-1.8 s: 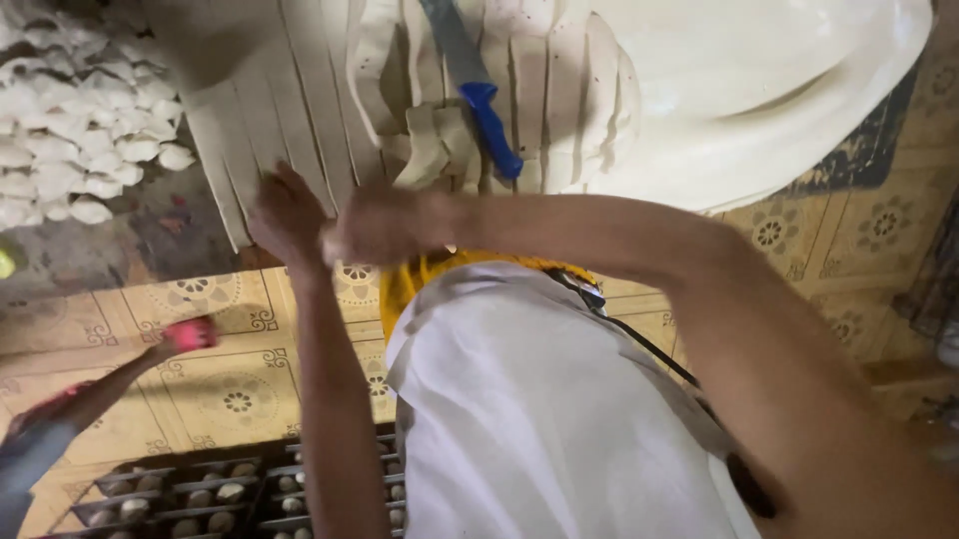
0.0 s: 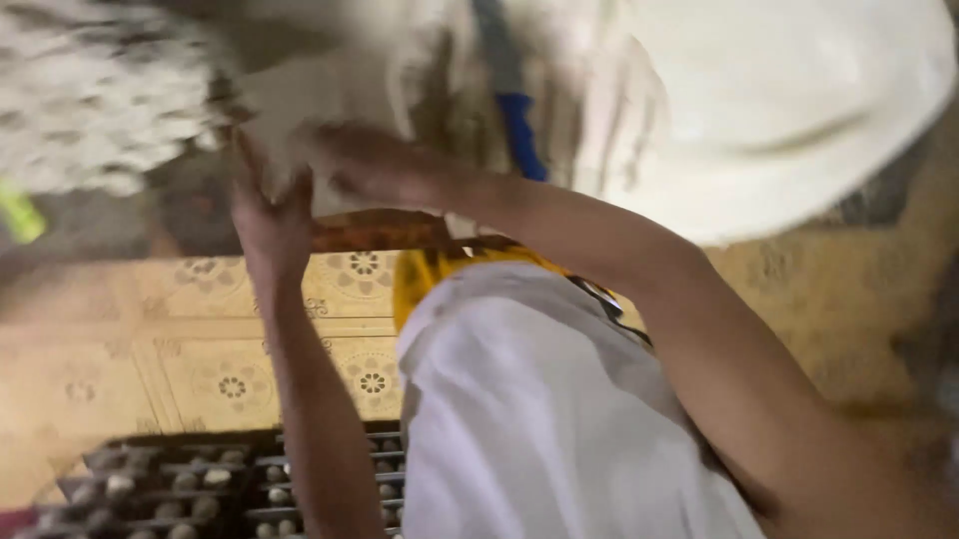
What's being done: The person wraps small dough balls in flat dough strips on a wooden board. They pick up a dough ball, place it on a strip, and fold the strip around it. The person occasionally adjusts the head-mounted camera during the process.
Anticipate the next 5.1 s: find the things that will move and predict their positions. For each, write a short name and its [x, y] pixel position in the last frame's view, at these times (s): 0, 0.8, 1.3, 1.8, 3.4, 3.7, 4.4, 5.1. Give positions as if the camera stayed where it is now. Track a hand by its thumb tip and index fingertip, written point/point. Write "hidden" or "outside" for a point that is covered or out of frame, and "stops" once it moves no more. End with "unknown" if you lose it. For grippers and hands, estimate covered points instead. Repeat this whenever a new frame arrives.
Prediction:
left hand: [299, 175]/[236, 146] [238, 157]/[180, 163] [331, 173]/[339, 201] [318, 185]/[288, 164] [290, 200]/[271, 181] [312, 201]/[294, 170] [249, 167]/[240, 182] [329, 189]/[364, 226]
right hand: [325, 193]/[302, 135] [315, 225]/[318, 203] [366, 213]/[358, 202] [330, 197]/[299, 152] [351, 240]/[348, 228] [358, 215]/[332, 153] [364, 273]/[363, 263] [371, 226]/[369, 212]

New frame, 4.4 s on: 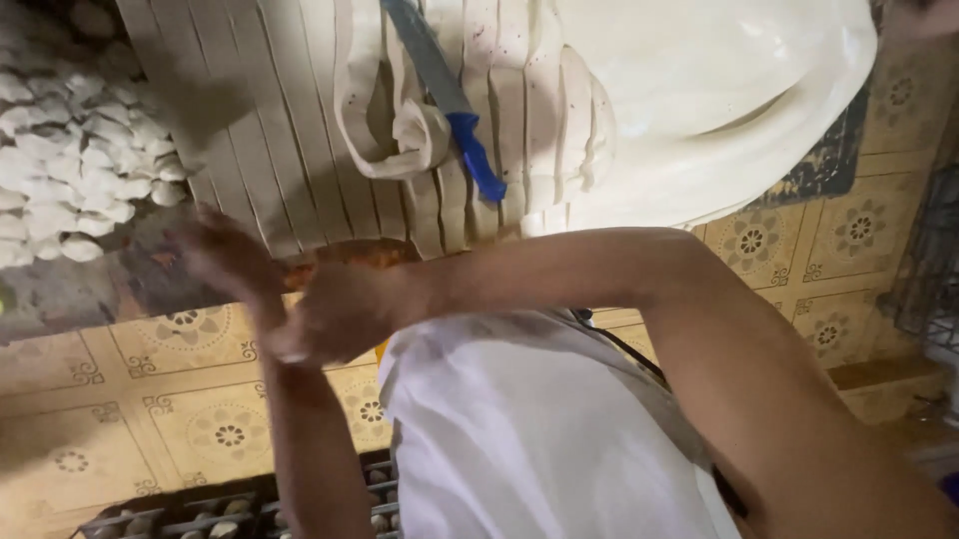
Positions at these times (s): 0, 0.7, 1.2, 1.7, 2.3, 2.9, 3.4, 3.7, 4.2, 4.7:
blue-handled knife: [451, 99] [451, 99] [451, 99] [423, 73] [428, 82] [441, 99] stops
long dough strip: [364, 150] [364, 150] [364, 150] [364, 150] [350, 103] [289, 167] [296, 120] [295, 100] [309, 104] [312, 107]
left hand: [197, 232]/[190, 247] [277, 243]/[320, 272] [118, 203]/[20, 209] outside [294, 0]/outside [219, 272]/[183, 260] [200, 279]/[227, 292] [148, 258]/[179, 284] [113, 275]/[54, 241] [183, 252]/[211, 273]
right hand: [322, 322]/[321, 311] [329, 270]/[325, 257] [270, 259]/[287, 283] [309, 84]/[323, 108] [333, 112]/[340, 107] [321, 183]/[316, 162] [306, 161]/[275, 127] [195, 277]/[204, 267] [220, 269]/[154, 227] [244, 305]/[248, 282]

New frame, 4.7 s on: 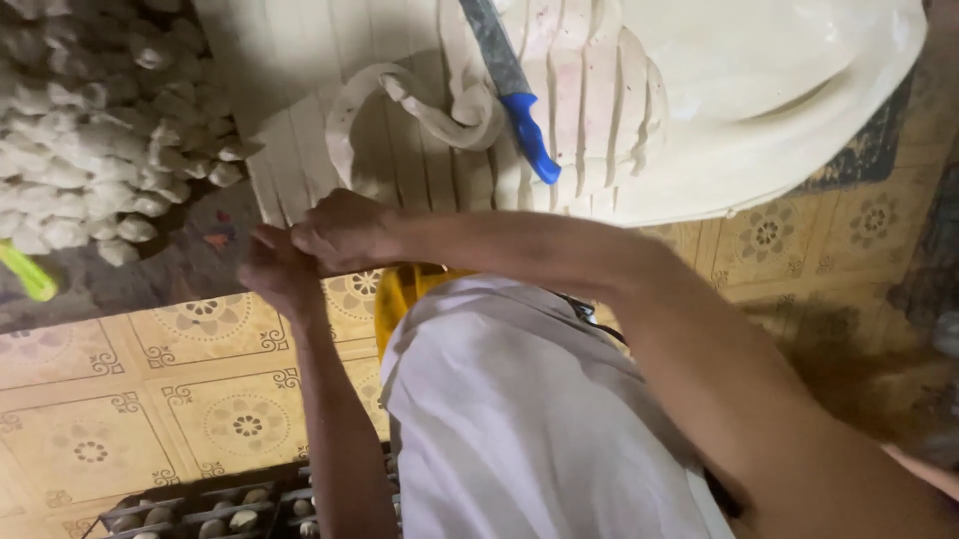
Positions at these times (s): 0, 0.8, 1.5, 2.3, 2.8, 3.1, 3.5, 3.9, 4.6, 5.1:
long dough strip: [375, 78] [364, 84] [363, 94] [372, 98] [378, 109] [386, 107] [386, 118] [914, 119] stops
left hand: [252, 220]/[274, 243] [244, 222]/[264, 236] [246, 224]/[270, 250] [229, 220]/[259, 236] [278, 227]/[296, 251] [203, 201]/[199, 219] [301, 231]/[255, 208] [476, 259]/[479, 234] [599, 292]/[583, 290] [882, 320]/[877, 308]
right hand: [311, 275]/[312, 252] [331, 267]/[319, 262] [322, 269]/[313, 263] [315, 264]/[316, 253] [317, 261]/[285, 248] [318, 276]/[319, 274] [339, 247]/[297, 218] [524, 241]/[530, 235] [631, 299]/[649, 319] [920, 334]/outside

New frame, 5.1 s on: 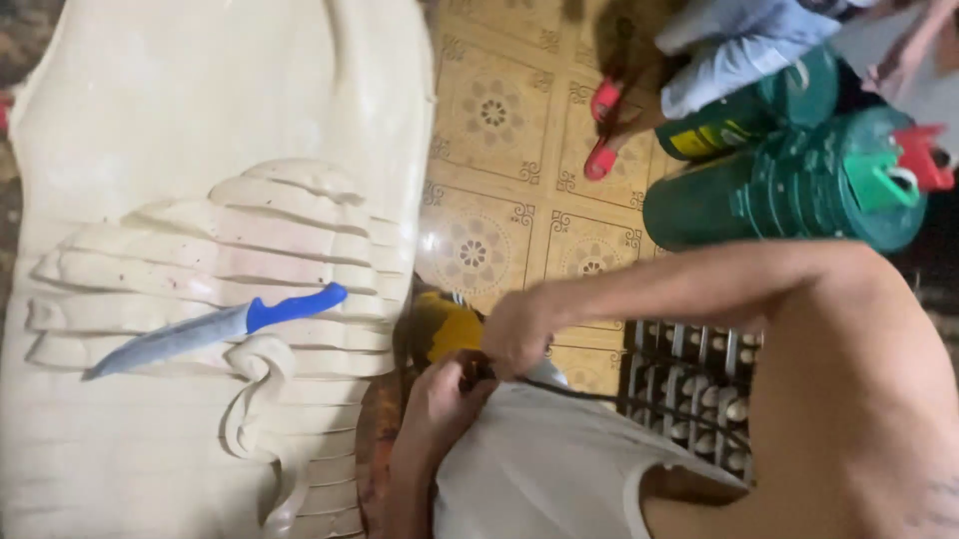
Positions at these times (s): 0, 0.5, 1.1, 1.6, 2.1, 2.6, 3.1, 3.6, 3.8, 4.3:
left hand: [493, 381]/[486, 363] [557, 254]/[550, 235] [561, 231]/[553, 217] [555, 215]/[548, 201] [551, 232]/[539, 212] [549, 227]/[540, 209] [547, 225]/[544, 204] [546, 221]/[534, 196] [555, 217]/[547, 197] [555, 210]/[540, 194]
right hand: [506, 375]/[533, 359] [576, 246]/[592, 247] [573, 226]/[593, 233] [581, 190]/[594, 202] [572, 227]/[597, 234] [571, 229]/[596, 231] [571, 229]/[593, 232] [561, 215]/[585, 217] [559, 215]/[586, 215] [569, 222]/[596, 218]

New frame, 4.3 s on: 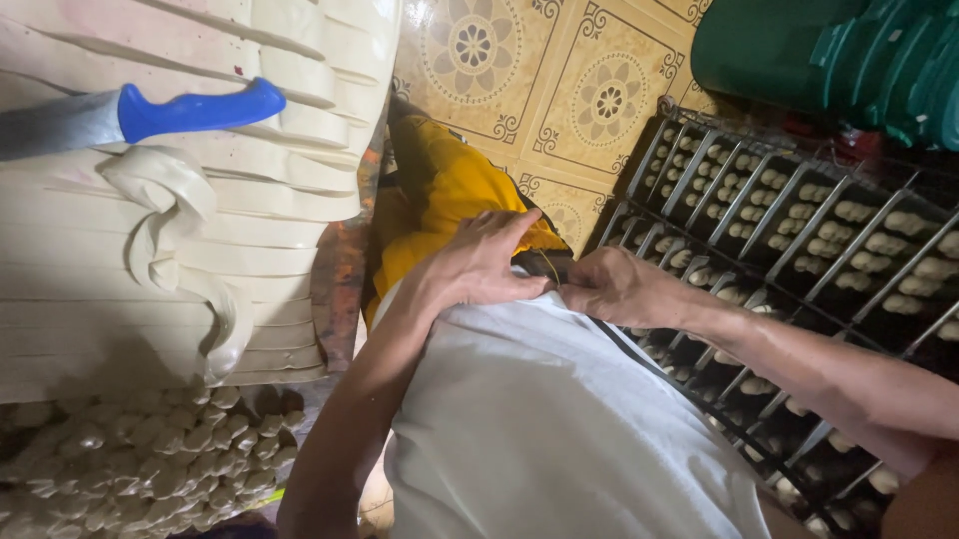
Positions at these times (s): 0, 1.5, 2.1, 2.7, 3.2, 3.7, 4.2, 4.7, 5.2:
left hand: [549, 288]/[540, 210] [556, 281]/[570, 213] [564, 283]/[553, 214] [563, 274]/[576, 266] [552, 276]/[572, 218] [552, 277]/[544, 219] [549, 271]/[544, 217] [550, 270]/[540, 203] [552, 261]/[542, 185]
right hand: [561, 299]/[597, 315] [588, 281]/[597, 309] [585, 279]/[595, 309] [579, 269]/[587, 299] [581, 294]/[600, 321] [582, 305]/[620, 320] [579, 283]/[612, 313] [614, 246]/[622, 271] [594, 285]/[625, 303]

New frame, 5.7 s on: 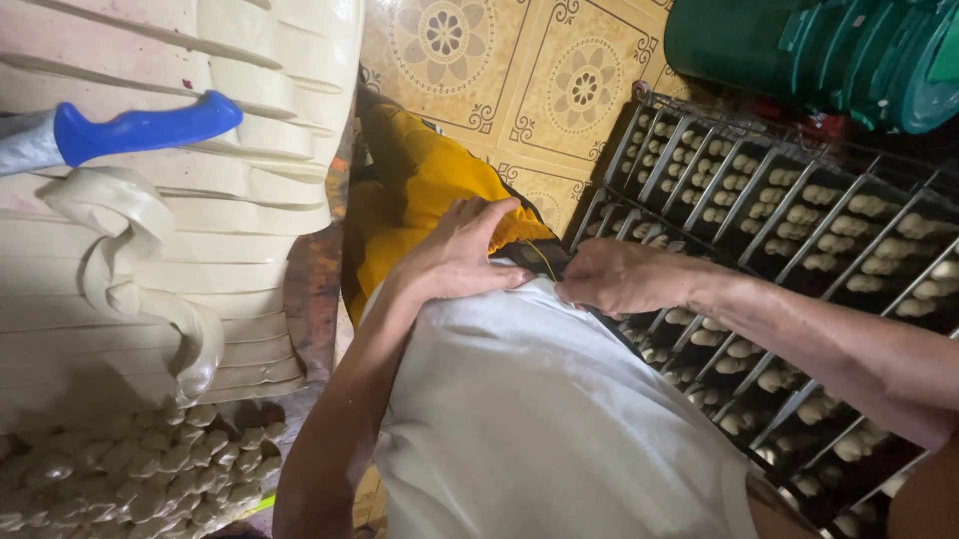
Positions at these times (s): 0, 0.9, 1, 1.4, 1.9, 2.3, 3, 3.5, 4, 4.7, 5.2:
left hand: [525, 282]/[516, 202] [541, 278]/[522, 196] [545, 276]/[525, 197] [545, 279]/[523, 201] [542, 286]/[521, 207] [536, 284]/[557, 250] [532, 279]/[534, 274] [531, 281]/[538, 248] [526, 294]/[520, 238] [525, 288]/[512, 239] [521, 288]/[510, 239]
right hand: [566, 293]/[590, 319] [567, 284]/[587, 309] [569, 287]/[588, 310] [581, 299]/[599, 319] [577, 299]/[603, 315] [593, 286]/[601, 304] [580, 286]/[594, 311] [574, 312]/[595, 326] [569, 303]/[596, 324] [562, 303]/[596, 325] [554, 298]/[583, 314]

